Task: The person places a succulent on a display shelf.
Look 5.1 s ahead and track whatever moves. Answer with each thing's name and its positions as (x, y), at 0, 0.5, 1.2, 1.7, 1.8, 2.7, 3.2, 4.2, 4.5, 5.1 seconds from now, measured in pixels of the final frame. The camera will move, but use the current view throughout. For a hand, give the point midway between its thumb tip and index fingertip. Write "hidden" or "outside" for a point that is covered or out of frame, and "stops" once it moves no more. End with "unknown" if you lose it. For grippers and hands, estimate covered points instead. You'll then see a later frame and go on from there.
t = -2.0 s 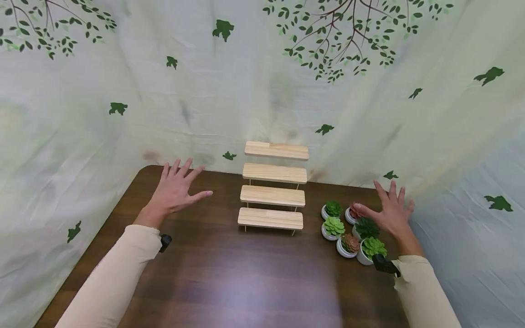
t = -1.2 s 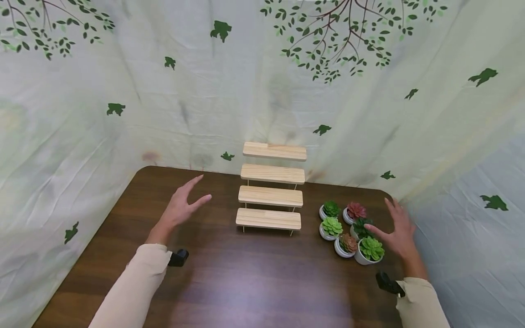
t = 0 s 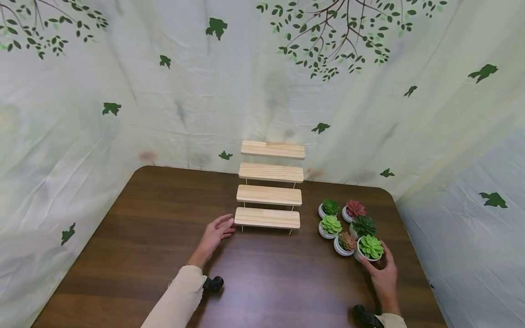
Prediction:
large light green succulent in round white pot: (368, 249) (369, 249) (373, 247) (376, 236) (374, 233) (324, 211) (295, 208) (263, 208) (258, 210) (250, 209)
right hand: (363, 247) (362, 247) (366, 246) (371, 236) (368, 234) (319, 211) (289, 208) (255, 208) (250, 210) (245, 211)

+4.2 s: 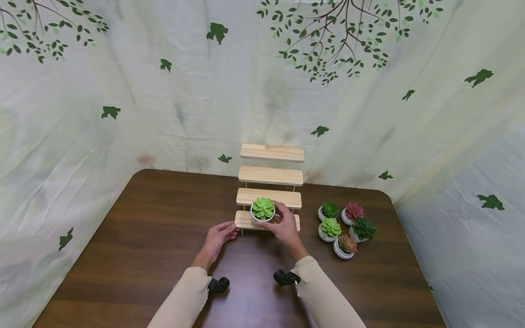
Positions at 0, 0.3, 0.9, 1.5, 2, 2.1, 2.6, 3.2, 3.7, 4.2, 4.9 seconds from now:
large light green succulent in round white pot: (262, 210) (258, 213) (250, 212) stops
right hand: (255, 211) (251, 213) (245, 214) (244, 215) (277, 210) (286, 209) (323, 211) (341, 224) (342, 236) (337, 243) (339, 245)

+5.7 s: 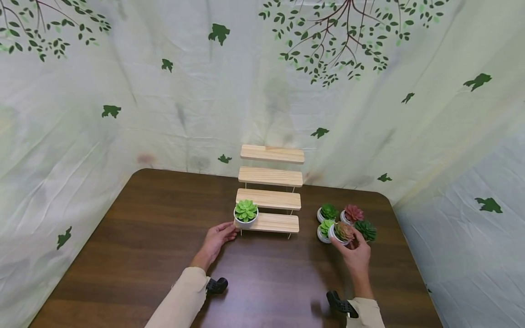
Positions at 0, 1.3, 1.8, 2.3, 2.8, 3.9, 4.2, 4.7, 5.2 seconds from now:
brownish-pink succulent in round white pot: (342, 233) (290, 218) (276, 219) (268, 217) stops
right hand: (332, 231) (281, 217) (268, 219) (260, 218) (257, 217) (299, 214) (313, 215) (325, 223) (323, 230)

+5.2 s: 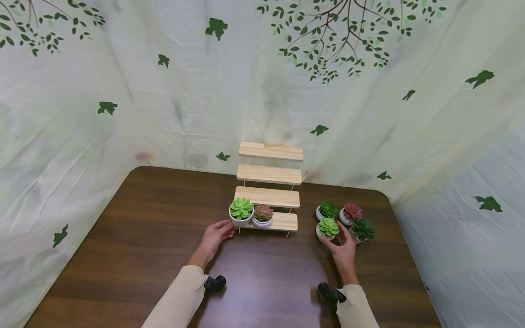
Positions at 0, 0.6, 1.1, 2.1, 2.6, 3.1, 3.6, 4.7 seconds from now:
small light green succulent in round white pot: (327, 229) (328, 229) (327, 229) (313, 219) (299, 216) (289, 218) stops
right hand: (322, 229) (320, 230) (319, 230) (306, 221) (293, 218) (284, 219) (278, 218) (319, 211)

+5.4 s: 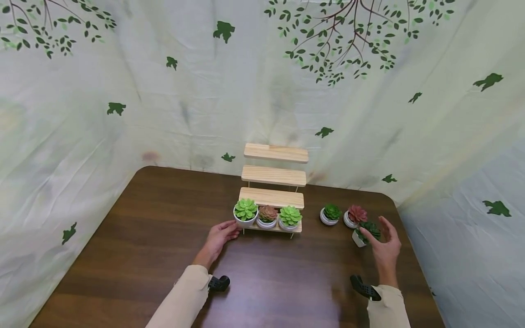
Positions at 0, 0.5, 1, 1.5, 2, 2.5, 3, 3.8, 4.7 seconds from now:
dark green succulent in angular white pot: (367, 234) (367, 234) (366, 234) (366, 235) (365, 236) (363, 231) (359, 219) (323, 199) (287, 187)
right hand: (364, 222) (366, 231) (360, 236) (359, 238) (358, 239) (357, 233) (353, 223) (317, 203) (283, 190)

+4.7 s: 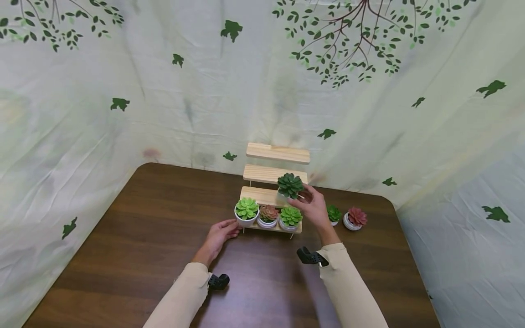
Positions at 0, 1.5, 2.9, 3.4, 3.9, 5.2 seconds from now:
dark green succulent in angular white pot: (289, 187) (256, 186) (251, 185) stops
right hand: (285, 191) (251, 188) (256, 189) (276, 181) (310, 184) (328, 217)

